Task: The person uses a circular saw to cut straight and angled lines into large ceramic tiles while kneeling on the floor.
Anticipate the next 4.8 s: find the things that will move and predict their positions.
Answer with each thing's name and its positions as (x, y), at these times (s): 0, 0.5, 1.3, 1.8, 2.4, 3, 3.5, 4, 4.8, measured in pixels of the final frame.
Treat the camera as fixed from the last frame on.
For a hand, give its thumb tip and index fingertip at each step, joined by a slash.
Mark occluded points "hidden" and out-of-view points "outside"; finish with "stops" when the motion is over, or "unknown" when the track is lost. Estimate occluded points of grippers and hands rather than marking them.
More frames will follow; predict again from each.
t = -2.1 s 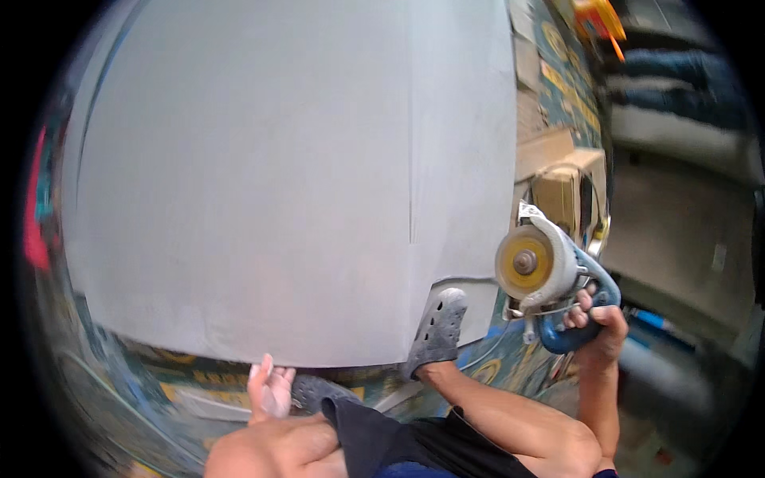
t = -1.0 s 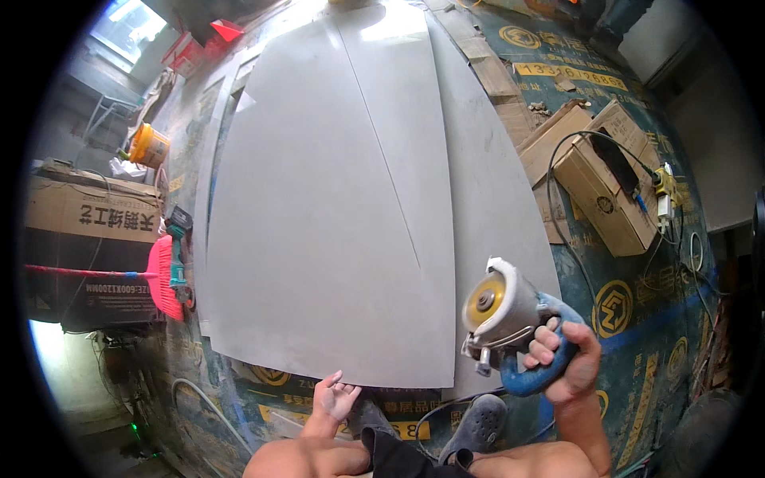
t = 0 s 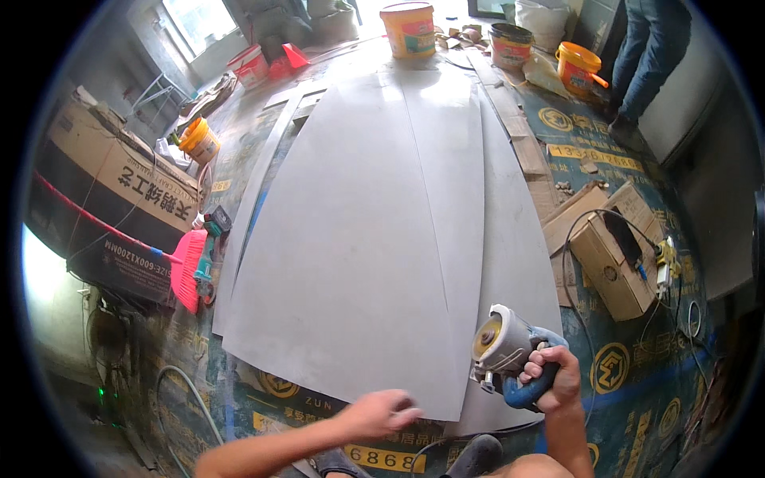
circular saw with blue handle: (514, 354) (496, 344) (467, 310) (466, 308) (464, 300) (466, 300) (468, 304) (471, 308) (472, 312)
large grey ceramic tile: (371, 233) (371, 233) (371, 233) (371, 233) (371, 233) (371, 233) (352, 303) (359, 305) (361, 309)
left hand: (417, 415)/(407, 411) (482, 406)/(474, 414) (467, 358)/(467, 367) (466, 356)/(463, 365) (463, 343)/(462, 353) (458, 455)/(448, 463) (432, 417)/(444, 417) (430, 411)/(437, 406) (432, 411)/(439, 404)
right hand: (546, 351)/(545, 352) (526, 359)/(526, 344) (492, 326)/(494, 314) (490, 323)/(493, 309) (488, 309)/(488, 296) (489, 308)/(490, 295) (492, 312)/(492, 299) (496, 315)/(496, 302) (497, 320)/(497, 307)

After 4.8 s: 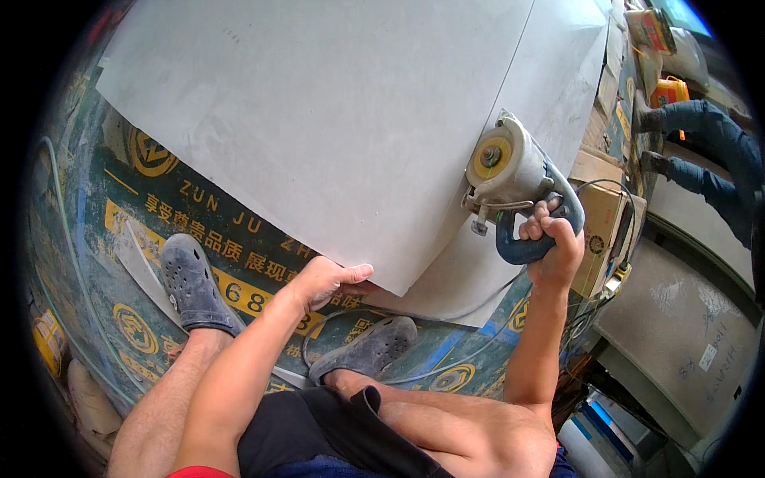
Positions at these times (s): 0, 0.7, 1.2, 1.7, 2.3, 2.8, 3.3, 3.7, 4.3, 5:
circular saw with blue handle: (520, 184) (517, 189) (516, 194) (513, 200) (511, 205) (507, 208) (505, 213) (503, 218) (500, 221) (498, 233)
right hand: (550, 220)/(552, 204) (549, 228)/(551, 209) (549, 235)/(550, 216) (546, 239)/(548, 222) (543, 246)/(546, 227) (540, 250)/(543, 231) (538, 255)/(540, 238) (536, 257)/(538, 241) (533, 262)/(536, 245) (530, 276)/(533, 259)

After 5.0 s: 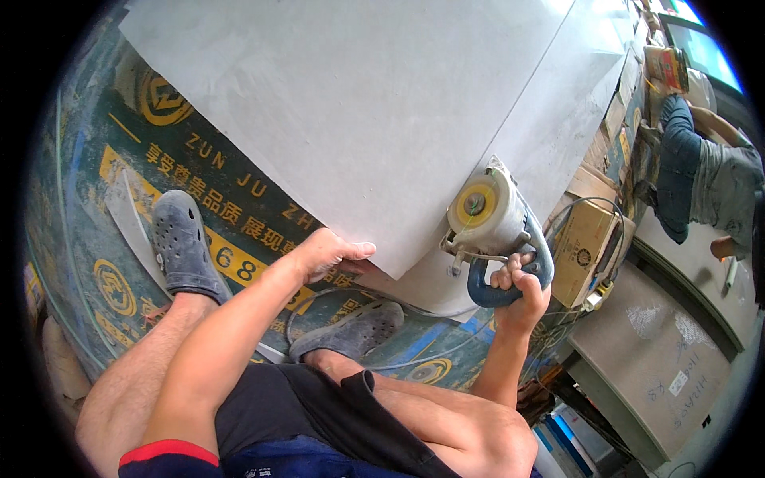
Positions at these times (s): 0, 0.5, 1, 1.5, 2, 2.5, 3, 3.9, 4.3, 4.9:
circular saw with blue handle: (495, 229) (493, 233) (490, 235) (487, 239) (486, 240) (486, 243) (485, 247) (480, 254) (479, 257) (478, 261)
large grey ceramic tile: (377, 57) (377, 55) (377, 55) (380, 54) (380, 54) (386, 52) (385, 50) (386, 47) (386, 47) (393, 46)
right hand: (522, 274)/(526, 258) (519, 277)/(523, 261) (516, 279)/(522, 264) (514, 286)/(520, 268) (512, 287)/(518, 271) (511, 290)/(517, 274) (509, 295)/(515, 278) (506, 302)/(512, 286) (504, 305)/(510, 288) (503, 308)/(509, 291)

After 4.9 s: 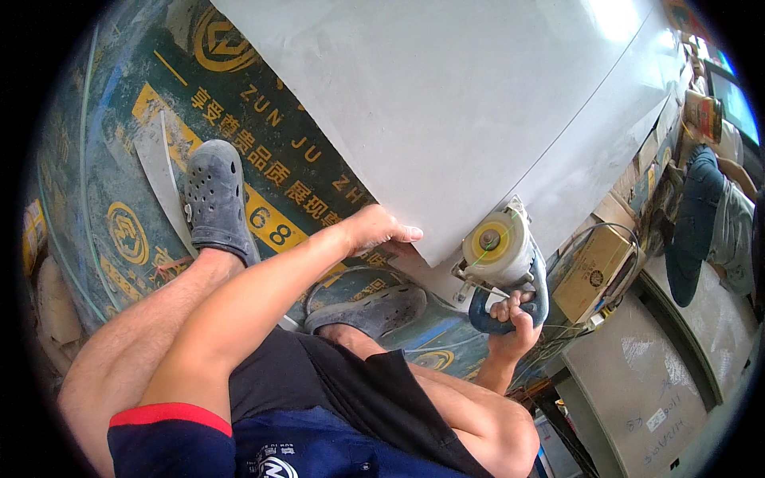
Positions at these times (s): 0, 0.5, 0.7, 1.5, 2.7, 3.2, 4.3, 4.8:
large grey ceramic tile: (454, 50) (456, 52) (459, 52) (461, 53) (463, 52) (468, 54) (468, 61) (468, 67)
right hand: (519, 310)/(526, 296) (515, 314)/(522, 298) (514, 314)/(522, 298) (510, 315)/(518, 300) (502, 318)/(512, 302) stops

